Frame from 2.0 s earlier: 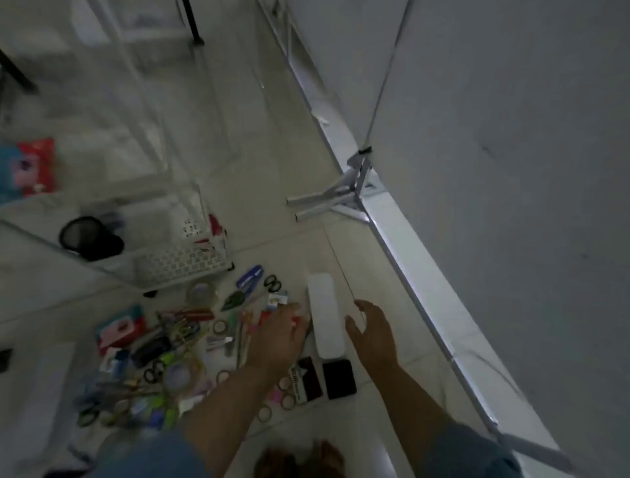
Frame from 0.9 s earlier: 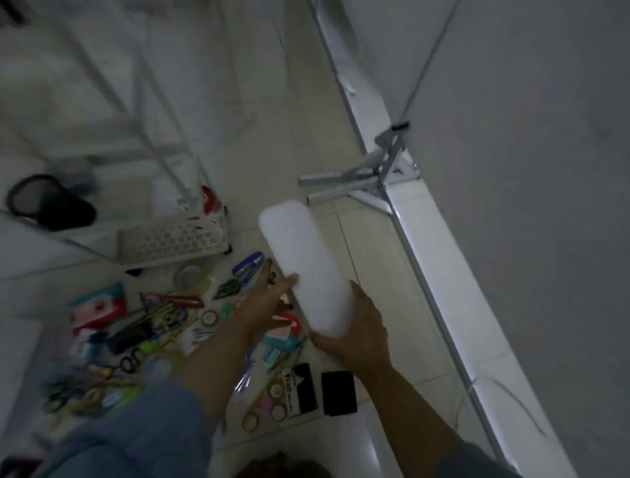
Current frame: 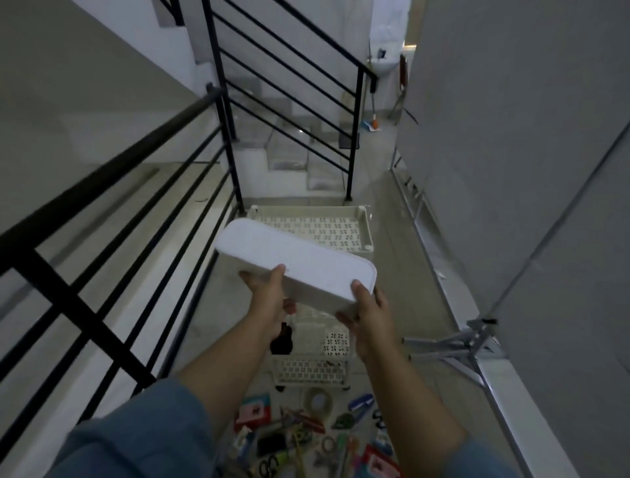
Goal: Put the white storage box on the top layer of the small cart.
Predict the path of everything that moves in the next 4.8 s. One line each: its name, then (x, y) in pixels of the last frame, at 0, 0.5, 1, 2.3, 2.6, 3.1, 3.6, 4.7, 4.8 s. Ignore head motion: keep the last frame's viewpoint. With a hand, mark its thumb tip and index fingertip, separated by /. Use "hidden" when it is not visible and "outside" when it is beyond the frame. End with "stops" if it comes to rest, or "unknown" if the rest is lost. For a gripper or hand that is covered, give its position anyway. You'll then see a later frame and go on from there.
long white lidded storage box: (295, 264) (303, 215) (292, 212) (309, 206) stops
long off-white lidded storage box: (197, 450) (197, 450) (197, 450) (197, 450) (197, 450) (197, 450) (187, 449) (283, 219) (293, 210)
left hand: (284, 265)/(249, 264) (277, 214)/(250, 207) (299, 242)/(292, 228) (270, 291)/(264, 273) (210, 368)/(202, 357) (167, 476)/outside outside (224, 220)/(209, 215) (243, 211)/(230, 201)
right hand: (353, 283)/(362, 279) (348, 209)/(358, 207) (329, 205)/(338, 190) (293, 281)/(293, 267) (251, 365)/(249, 355) (213, 432)/(220, 419) (215, 418)/(223, 405) (335, 218)/(358, 208) (341, 212)/(368, 199)

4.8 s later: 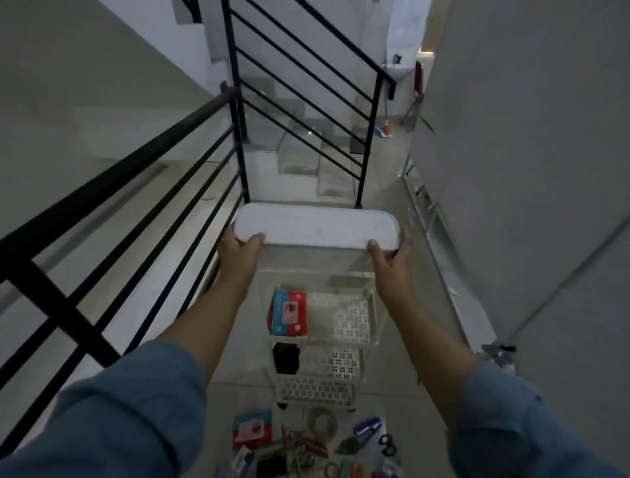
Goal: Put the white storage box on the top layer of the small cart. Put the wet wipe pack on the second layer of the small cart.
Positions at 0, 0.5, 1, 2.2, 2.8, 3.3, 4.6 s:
long off-white lidded storage box: (317, 233) (329, 247) (327, 248) (324, 256) stops
red and teal wet wipe pack: outside outside outside outside outside outside (308, 472)
left hand: (262, 232)/(247, 218) (285, 246)/(262, 236) (285, 246)/(271, 240) (295, 379)/(289, 351) outside outside (258, 425)/(253, 409)
right hand: (372, 239)/(401, 224) (372, 255)/(395, 242) (357, 260)/(384, 242) (331, 372)/(342, 348) outside outside (309, 463)/(311, 461)

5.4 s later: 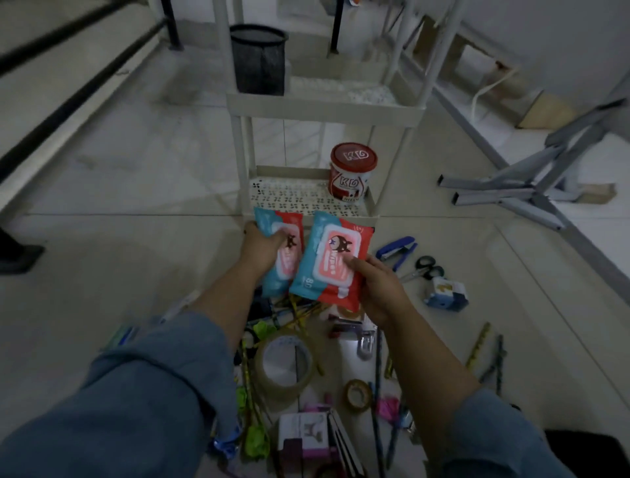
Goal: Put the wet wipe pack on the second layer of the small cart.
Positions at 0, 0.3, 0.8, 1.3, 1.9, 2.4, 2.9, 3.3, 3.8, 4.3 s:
red and teal wet wipe pack: (333, 261) (338, 256) (328, 237) (348, 25) outside outside outside outside outside outside
red and teal wet wipe pack: (281, 250) (317, 299) (294, 209) outside outside outside outside hidden hidden hidden
left hand: (291, 230)/(271, 228) (311, 217)/(335, 236) (319, 210)/(324, 226) outside/(253, 17) outside outside outside outside outside outside
right hand: (340, 259)/(337, 255) (348, 247)/(345, 243) (333, 228)/(330, 225) (355, 37)/(350, 29) outside outside outside outside outside (295, 14)/outside

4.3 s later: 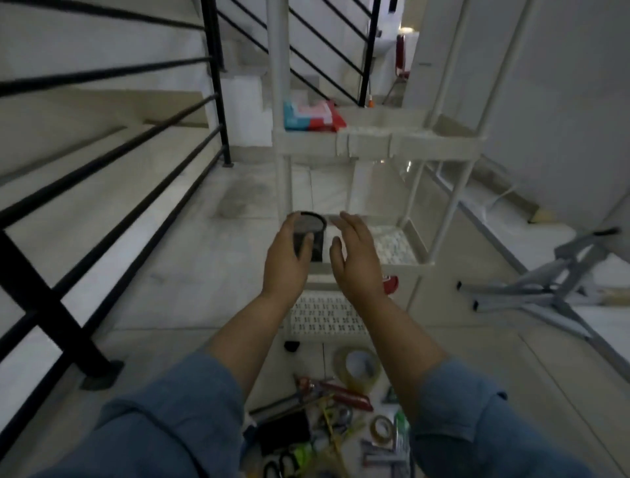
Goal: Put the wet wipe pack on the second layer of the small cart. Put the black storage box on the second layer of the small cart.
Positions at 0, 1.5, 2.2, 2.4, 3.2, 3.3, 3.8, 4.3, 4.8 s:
small black rectangular box: (283, 432) (283, 432) (312, 411) (344, 420) outside outside (408, 455) (335, 414) (320, 209)
square black box: outside outside outside outside outside outside (511, 460) (401, 404) (436, 213)
left hand: (310, 234)/(297, 210) (330, 445)/(327, 431) (309, 402)/(302, 391) (344, 410)/(337, 396) outside/(434, 444) (451, 476)/(438, 448) (401, 426)/(389, 411) (330, 396)/(320, 388) (315, 207)/(306, 215)
right hand: (336, 237)/(333, 219) (357, 416)/(352, 388) (377, 429)/(374, 404) (416, 445)/(416, 429) outside outside (518, 445)/(529, 419) (405, 397)/(414, 371) (441, 246)/(452, 227)

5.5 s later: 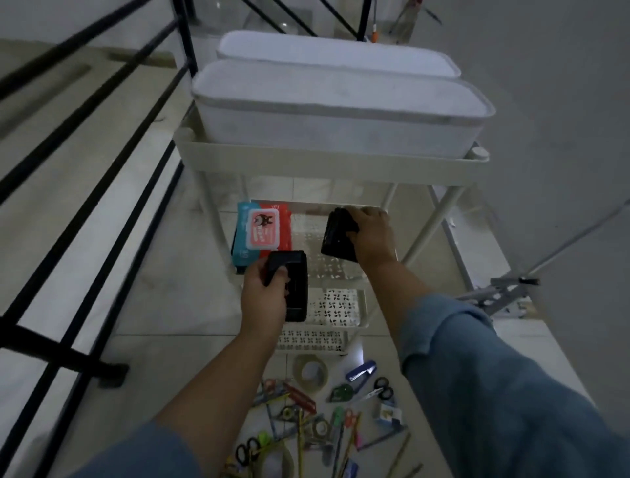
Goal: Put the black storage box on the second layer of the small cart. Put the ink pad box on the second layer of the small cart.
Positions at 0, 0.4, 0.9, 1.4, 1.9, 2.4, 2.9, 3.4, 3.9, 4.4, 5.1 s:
small black rectangular box: (287, 285) (301, 273) (304, 271) (304, 270) (314, 264) (362, 251) (373, 256) stops
square black box: (342, 235) (342, 244) (370, 231) (355, 224) stops
left hand: (280, 263)/(277, 253) (294, 254)/(288, 246) (297, 252)/(290, 246) (297, 251)/(291, 245) (303, 248)/(303, 240) (353, 254)/(346, 251) (340, 249)/(334, 245) (357, 243)/(347, 245) (287, 319)/(289, 302) outside outside
right hand: (357, 229)/(349, 204) (346, 235)/(338, 215) (341, 245)/(332, 231) (337, 232)/(337, 214) (348, 234)/(350, 217) (413, 281)/(414, 264) (402, 276)/(402, 262) (395, 281)/(399, 265) (360, 351)/(361, 328) outside outside

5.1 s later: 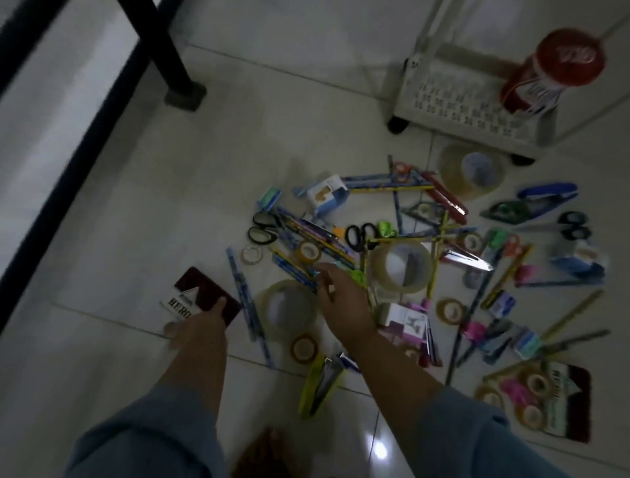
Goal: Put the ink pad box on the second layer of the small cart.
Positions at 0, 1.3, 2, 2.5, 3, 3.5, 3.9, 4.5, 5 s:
maroon and white HERO ink pad box: (566, 400) (558, 391) outside hidden hidden hidden hidden hidden hidden
maroon and white HERO ink pad box: (200, 301) (519, 336) outside hidden hidden hidden hidden hidden hidden
left hand: (225, 303)/(189, 322) (499, 325)/(479, 311) outside unknown
right hand: (320, 278)/(314, 264) (557, 394)/(590, 401) outside unknown

